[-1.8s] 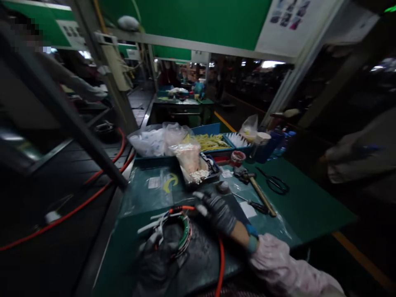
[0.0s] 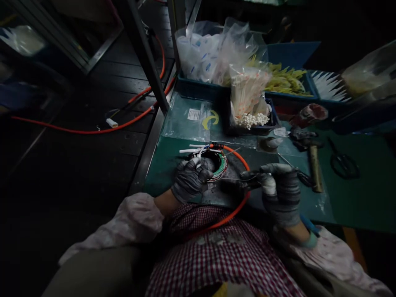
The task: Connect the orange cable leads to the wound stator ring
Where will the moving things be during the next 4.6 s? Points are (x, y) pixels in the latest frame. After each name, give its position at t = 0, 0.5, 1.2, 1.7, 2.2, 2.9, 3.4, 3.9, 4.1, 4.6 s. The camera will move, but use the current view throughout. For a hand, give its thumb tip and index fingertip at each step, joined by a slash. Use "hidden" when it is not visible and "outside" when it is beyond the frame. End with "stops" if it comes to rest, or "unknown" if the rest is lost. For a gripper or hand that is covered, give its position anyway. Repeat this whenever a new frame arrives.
wound stator ring with orange cable: (212, 165) (212, 166) (210, 168) (210, 167) (210, 167) (196, 170) (195, 163) (206, 166) (213, 168) (217, 182)
small white glue bottle: (272, 143) (272, 143) (272, 143) (272, 143) (272, 143) (272, 143) (268, 155) (262, 169) (229, 196) (234, 202)
thin white cable tie: (232, 181) (225, 191) (216, 167) (218, 177) (230, 153) (236, 150) (226, 168) (217, 185) (213, 191) (221, 216)
left hand: (213, 178)/(207, 173) (215, 181)/(207, 174) (213, 181)/(208, 173) (213, 183)/(206, 175) (214, 182)/(207, 173) (205, 177)/(203, 176) unknown
right hand: (261, 175)/(259, 171) (247, 211)/(238, 206) (217, 178)/(216, 169) (216, 171)/(213, 169) (217, 176)/(213, 175) (215, 160)/(209, 160) unknown

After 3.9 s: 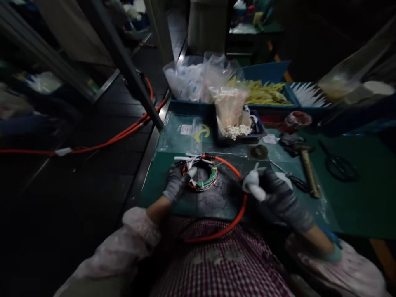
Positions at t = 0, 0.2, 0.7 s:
wound stator ring with orange cable: (200, 177) (205, 179) (211, 193)
small white glue bottle: (252, 177) (222, 207) (225, 212)
thin white cable tie: (209, 196) (206, 202) (216, 229)
right hand: (245, 181)/(245, 176) (220, 209)/(216, 194) (222, 212)/(214, 206)

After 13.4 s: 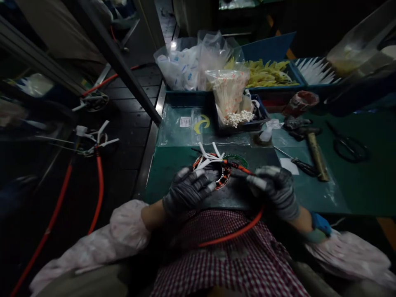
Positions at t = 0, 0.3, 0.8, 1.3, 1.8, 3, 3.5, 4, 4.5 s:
left hand: (203, 189)/(216, 186) (214, 186)/(220, 176) (224, 159)/(229, 158) (222, 159)/(231, 155) (223, 159)/(232, 152) (224, 153)/(228, 148) (221, 155)/(227, 149) (220, 158)/(230, 152) (218, 155)/(217, 153)
right hand: (247, 180)/(241, 173) (244, 173)/(239, 166) (246, 165)/(238, 163) (253, 170)/(243, 157) (245, 165)/(235, 162) (241, 189)/(236, 187) (238, 195)/(225, 192) (230, 188)/(222, 178) (238, 190)/(230, 180)

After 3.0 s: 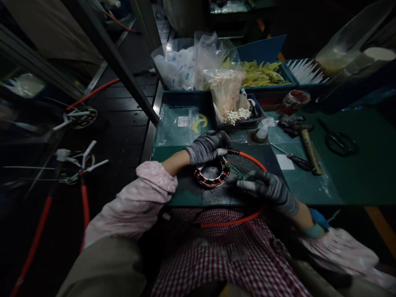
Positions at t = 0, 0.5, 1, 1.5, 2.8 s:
left hand: (223, 150)/(227, 145) (220, 153)/(225, 147) (219, 155)/(229, 149) (217, 152)/(216, 151) (214, 157)/(211, 151)
right hand: (241, 185)/(236, 184) (238, 191)/(226, 189) (231, 184)/(223, 174) (239, 186)/(231, 176) (221, 194)/(213, 191)

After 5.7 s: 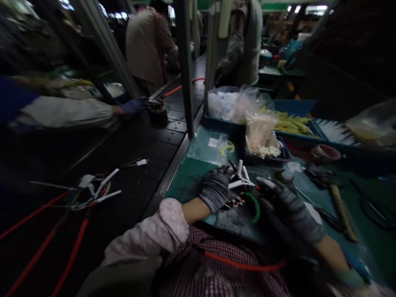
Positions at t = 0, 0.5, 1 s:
wound stator ring with orange cable: (235, 195) (233, 186) (223, 179)
left hand: (228, 182)/(232, 169) (223, 174)/(230, 167) unknown

